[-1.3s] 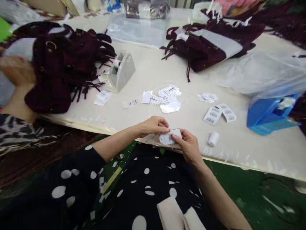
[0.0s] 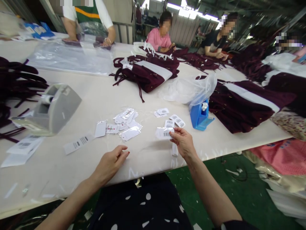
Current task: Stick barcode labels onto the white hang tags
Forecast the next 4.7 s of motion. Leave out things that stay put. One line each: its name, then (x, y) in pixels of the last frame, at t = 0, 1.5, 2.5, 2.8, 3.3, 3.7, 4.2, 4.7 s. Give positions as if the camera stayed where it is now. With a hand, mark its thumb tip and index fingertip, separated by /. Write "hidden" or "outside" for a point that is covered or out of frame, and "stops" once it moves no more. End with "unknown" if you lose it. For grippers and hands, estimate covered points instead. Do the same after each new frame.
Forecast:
white hang tag: (164, 133) (165, 112) stops
white hang tag: hidden hidden hidden hidden (144, 152) (152, 154) (154, 155) (148, 156)
curled white backing paper: (175, 149) (180, 150) (184, 183) hidden hidden hidden hidden hidden
left hand: (128, 153)/(128, 150) (132, 156)/(133, 155) (132, 141)/(131, 137) (129, 137)/(126, 132) (145, 154)/(141, 156) (149, 160)/(144, 168) (150, 156)/(150, 155) (145, 155)/(141, 160)
right hand: (171, 133)/(174, 130) (186, 150)/(177, 142) (183, 183)/(181, 177) (176, 182)/(174, 172) (152, 145)/(152, 144) (156, 147)/(157, 149) (150, 158)/(149, 158) (157, 149)/(157, 153)

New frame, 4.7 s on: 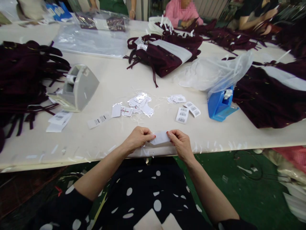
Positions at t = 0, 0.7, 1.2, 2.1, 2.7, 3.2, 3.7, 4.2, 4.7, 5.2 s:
white hang tag: (160, 137) (160, 136) (160, 137) (158, 134) (156, 132) stops
strip of barcode labels: (182, 115) (182, 115) (182, 115) (167, 132) (168, 144) (166, 144) (175, 133) (177, 126) stops
barcode sticker: hidden hidden hidden hidden hidden hidden (202, 126) (183, 141) (170, 138) (165, 144)
left hand: (157, 137)/(152, 140) (148, 136)/(145, 137) (151, 137)/(153, 139) (170, 137)/(169, 137) (170, 141)/(170, 144) (170, 141)/(168, 147) (177, 133)/(178, 133) (177, 132)/(175, 141) (168, 135)/(165, 138) (163, 136)/(161, 144)
right hand: (169, 133)/(169, 137) (168, 133)/(168, 137) (173, 129)/(173, 130) (175, 138)/(180, 125) (169, 141)/(166, 138) (172, 139)/(168, 140) (200, 130)/(202, 124) (180, 144)/(188, 136) (176, 146)/(178, 133) (171, 140)/(171, 141)

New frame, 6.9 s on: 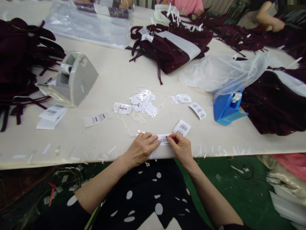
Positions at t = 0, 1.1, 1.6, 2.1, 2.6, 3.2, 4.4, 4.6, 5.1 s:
white hang tag: (162, 139) (161, 139) (162, 141) (154, 140) (156, 142) (161, 141) (186, 99) (189, 94) (189, 94)
barcode sticker: (164, 140) hidden (164, 140) (156, 141) (157, 143) hidden hidden hidden hidden
left hand: (156, 146)/(160, 142) (156, 147)/(160, 143) (154, 146)/(151, 136) (152, 142)/(150, 135) (153, 144)/(151, 137) (164, 149)/(159, 141) (147, 124)/(148, 124) (149, 126)/(151, 125) (150, 129)/(152, 129)
right hand: (168, 137)/(168, 140) (162, 151)/(161, 141) (169, 147)/(170, 139) (162, 148)/(161, 140) (166, 145)/(165, 137) (165, 145)/(165, 138) unknown

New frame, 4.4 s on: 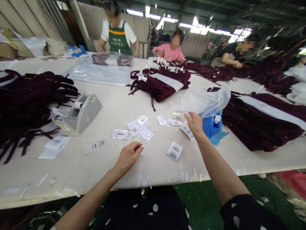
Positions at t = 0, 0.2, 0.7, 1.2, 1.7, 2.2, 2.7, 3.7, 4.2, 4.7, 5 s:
white hang tag: hidden hidden (160, 118) (159, 146) (160, 157) (159, 165) (160, 163) (157, 163) (157, 163) stops
strip of barcode labels: (174, 151) (174, 151) (174, 151) (174, 151) (174, 151) (174, 151) (174, 151) (174, 151) (174, 151) (169, 154) (163, 162)
left hand: (142, 148)/(143, 148) (144, 150)/(146, 149) (145, 152)/(147, 153) (138, 142)/(146, 144) (157, 164)/(156, 166) (155, 166)/(152, 171) (157, 164)/(155, 166) (139, 162)/(138, 163) (146, 169)/(153, 165) (155, 167)/(156, 155) (164, 169)/(163, 170)

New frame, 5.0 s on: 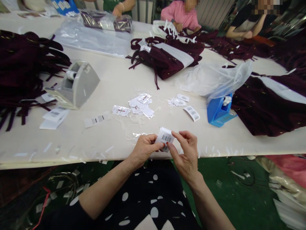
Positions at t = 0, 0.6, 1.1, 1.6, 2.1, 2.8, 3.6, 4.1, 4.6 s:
strip of barcode labels: (164, 138) (165, 146) (166, 148) (174, 135) (178, 124) stops
barcode sticker: hidden hidden hidden (200, 134) (194, 144) (170, 145) (166, 146) (166, 150) (163, 154)
left hand: (165, 145)/(165, 145) (168, 149)/(164, 151) (169, 150)/(162, 154) (175, 139)/(174, 140) (178, 129)/(176, 124) (167, 144)/(164, 147) (164, 145)/(161, 148) (166, 148)/(162, 151) (162, 151)/(159, 155)
right hand: (171, 144)/(172, 135) (169, 150)/(164, 149) (174, 147)/(169, 151) (203, 139)/(199, 134) (195, 150)/(201, 141) (184, 144)/(180, 141) (198, 153)/(197, 153) (199, 150)/(202, 153) (169, 152)/(167, 153)

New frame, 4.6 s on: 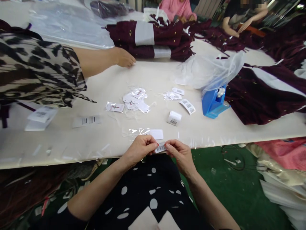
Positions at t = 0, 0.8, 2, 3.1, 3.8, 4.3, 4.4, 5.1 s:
white hang tag: (155, 134) (154, 134) (153, 134) (152, 133) (152, 135) (145, 135) (145, 135) (150, 134)
barcode sticker: (161, 148) (157, 134) (155, 134) hidden (154, 135) (147, 136) (147, 136) (151, 134)
left hand: (159, 145)/(157, 148) (147, 139)/(150, 139) (147, 140)/(151, 137) (148, 141)/(151, 138) (148, 141)/(145, 131) (143, 136)/(140, 130) (142, 136)/(139, 131) (153, 138)/(148, 132)
right hand: (167, 145)/(165, 146) (161, 132)/(162, 135) (159, 132)/(159, 135) (154, 145)/(152, 135) (158, 143)/(159, 134) (152, 143)/(152, 133) (152, 143)/(152, 134) (158, 136)/(155, 132)

